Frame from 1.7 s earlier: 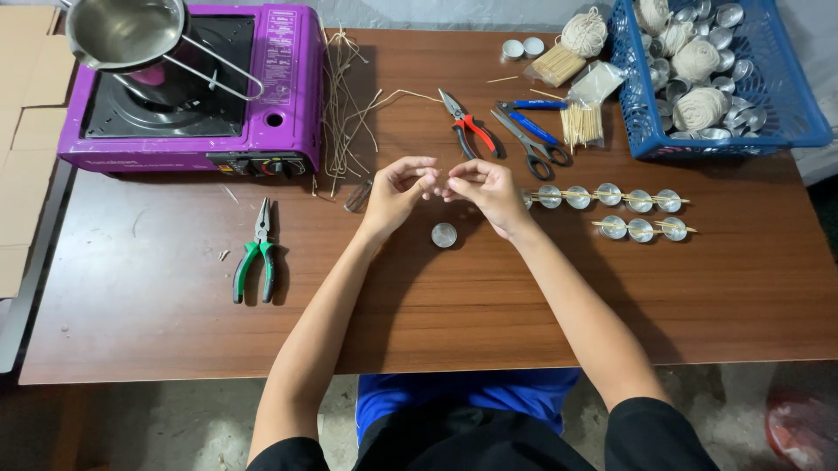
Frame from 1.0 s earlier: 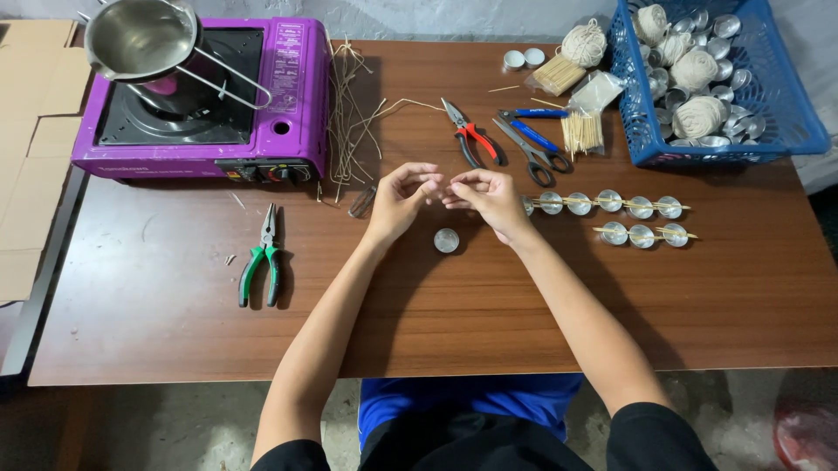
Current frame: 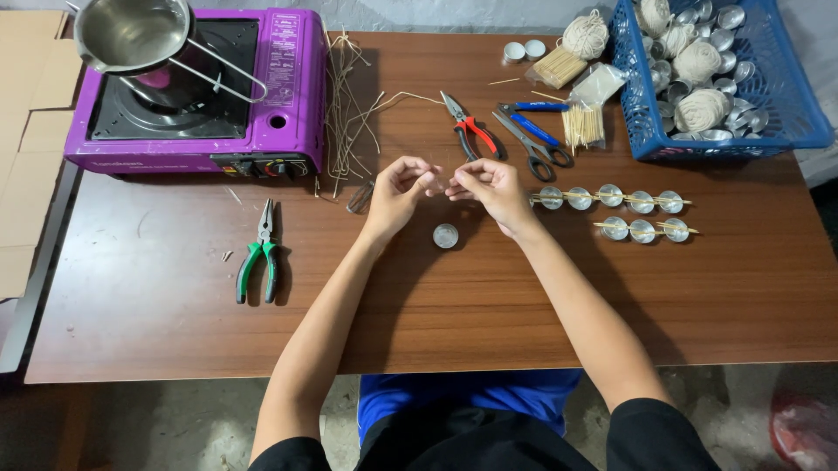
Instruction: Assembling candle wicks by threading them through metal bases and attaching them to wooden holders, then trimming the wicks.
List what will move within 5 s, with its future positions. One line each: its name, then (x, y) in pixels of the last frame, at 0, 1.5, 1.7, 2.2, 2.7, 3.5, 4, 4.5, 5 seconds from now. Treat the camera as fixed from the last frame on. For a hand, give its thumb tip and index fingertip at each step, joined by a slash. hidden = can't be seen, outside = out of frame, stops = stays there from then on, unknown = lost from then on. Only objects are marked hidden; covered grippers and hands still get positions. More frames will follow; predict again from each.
left hand: (433, 172)/(431, 163) (441, 181)/(435, 181) (437, 179)/(432, 180) (432, 172)/(432, 171) (434, 171)/(434, 152) (440, 177)/(428, 159) (434, 170)/(419, 158) (430, 168)/(413, 162) (436, 175)/(427, 154)
right hand: (457, 174)/(456, 174) (452, 184)/(456, 179) (451, 185)/(454, 179) (449, 188)/(453, 178) (451, 189)/(456, 176) (452, 188)/(453, 170) (449, 187)/(450, 173) (448, 191)/(449, 179) (456, 177)/(465, 153)

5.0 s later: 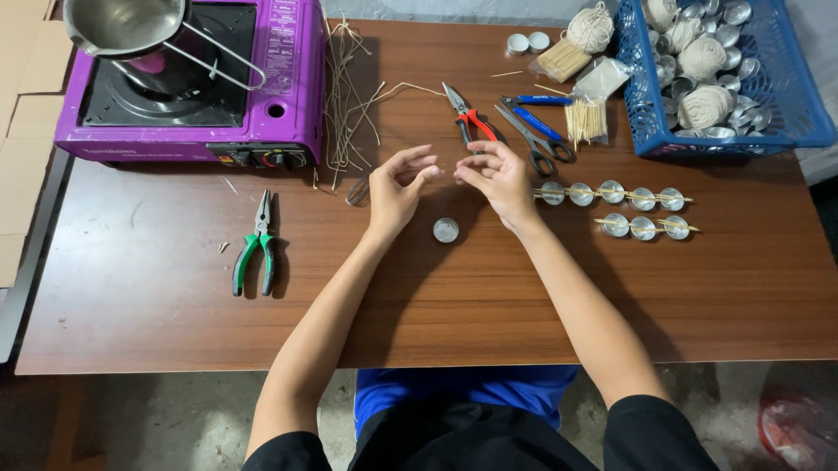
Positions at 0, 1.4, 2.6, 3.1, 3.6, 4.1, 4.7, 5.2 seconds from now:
blue-handled wire cutters: (532, 110) (532, 110) (532, 110) (532, 110) (532, 110) (531, 86) (456, 191) (454, 190)
candle wick with metal base: (453, 177) (440, 169) (430, 180) (426, 176) (424, 185) (425, 173) (429, 177) (431, 178)
right hand: (458, 171)/(467, 147) (450, 176)/(445, 166) (487, 148)/(489, 132) (538, 141)/(545, 121) (523, 118)/(541, 89) (534, 105)/(542, 76) (458, 185)/(454, 205) (457, 190)/(457, 207)

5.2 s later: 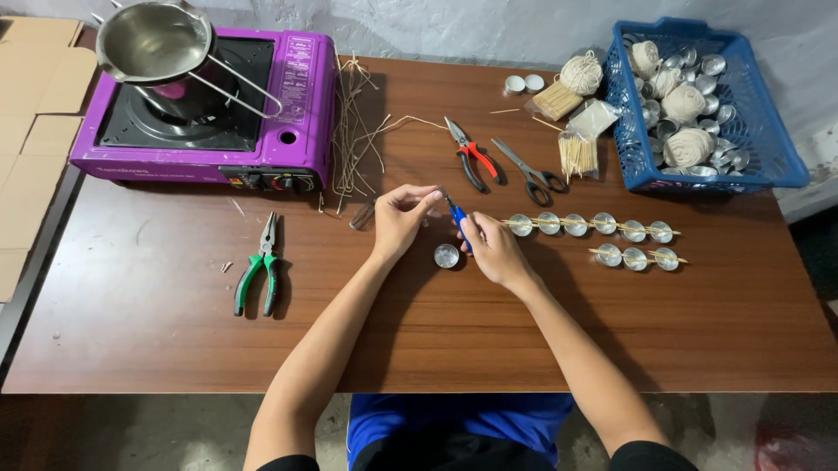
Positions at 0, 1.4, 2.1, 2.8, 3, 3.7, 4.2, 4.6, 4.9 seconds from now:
blue-handled wire cutters: (460, 218) (461, 215) (474, 211) (477, 221) (469, 236) (460, 230) (458, 223) (525, 137) (518, 147)
left hand: (444, 194)/(437, 186) (444, 197)/(439, 187) (448, 202)/(444, 193) (439, 199)/(428, 194) (434, 199)/(418, 198) (427, 201)/(412, 176) (415, 196)/(406, 175) (419, 198)/(406, 176) (422, 200)/(408, 177)
right hand: (461, 219)/(460, 235) (464, 217)/(466, 238) (469, 219)/(478, 213) (473, 236)/(489, 215) (468, 248)/(485, 231) (457, 240)/(478, 220) (457, 236)/(476, 216) (521, 148)/(538, 131) (518, 152)/(528, 130)

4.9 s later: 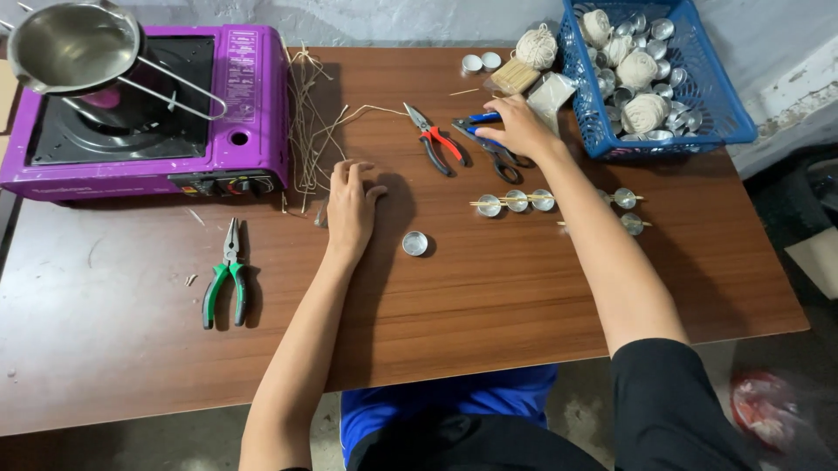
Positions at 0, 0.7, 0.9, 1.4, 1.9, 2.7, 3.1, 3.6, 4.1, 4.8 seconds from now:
left hand: (387, 189)/(369, 167) (387, 189)/(371, 175) (388, 189)/(371, 175) (395, 194)/(368, 172) (398, 199)/(370, 173) (401, 200)/(372, 172) (401, 202)/(372, 173) (401, 201)/(371, 172) (401, 186)/(384, 172) (416, 183)/(416, 184)
right hand: (479, 132)/(486, 109) (524, 146)/(522, 154) (524, 145)/(522, 150) (521, 152)/(525, 146) (525, 141)/(527, 140) (550, 153)/(549, 155) (538, 141)/(532, 143) (538, 150)/(539, 154) (520, 155)/(519, 153) (436, 207)/(440, 204)

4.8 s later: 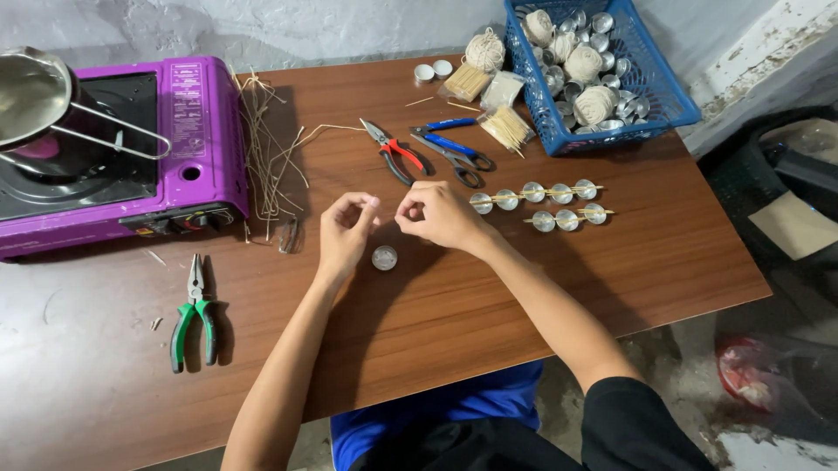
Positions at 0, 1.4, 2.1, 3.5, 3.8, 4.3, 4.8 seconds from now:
wooden toothpick: (388, 221) hidden hidden (369, 208) stops
wooden toothpick: hidden hidden (531, 156) (374, 209) stops
left hand: (376, 199)/(376, 200) (355, 193)/(356, 198) (353, 192)/(354, 194) (368, 199)/(369, 198) (372, 199)/(373, 197) stops
right hand: (399, 221)/(402, 218) (518, 159)/(526, 158) (541, 168)/(547, 168) (376, 206)/(370, 198) (378, 205)/(373, 198) stops

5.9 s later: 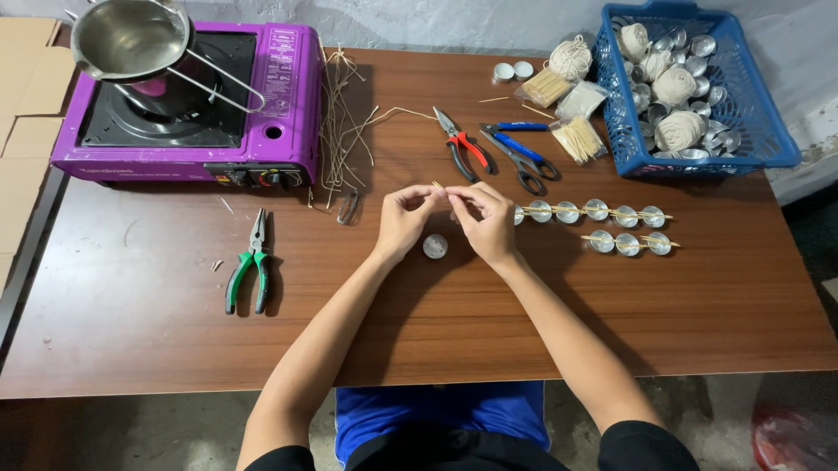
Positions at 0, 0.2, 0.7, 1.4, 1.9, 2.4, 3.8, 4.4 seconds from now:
candle wick with metal base: (444, 195) (443, 194) (445, 194) (455, 203) (451, 220) (445, 223) (447, 211) (448, 211)
wooden toothpick: (441, 188) (440, 189) (443, 188) (446, 196) (438, 212) (433, 218) (438, 205) (440, 206)
wooden toothpick: (444, 190) (443, 190) (446, 190) (448, 197) (439, 212) (435, 219) (440, 207) (442, 207)
left hand: (448, 190)/(447, 186) (445, 192)/(445, 188) (448, 195)/(447, 192) (436, 190)/(437, 191) (422, 188)/(423, 186) (441, 207)/(435, 204) (431, 196)/(426, 207) (436, 201)/(432, 201)
right hand: (453, 195)/(444, 188) (454, 195)/(444, 189) (450, 196)/(446, 192) (460, 194)/(452, 191) (443, 208)/(436, 213) (439, 216)/(431, 217) (445, 205)/(443, 204) (450, 201)/(443, 195)

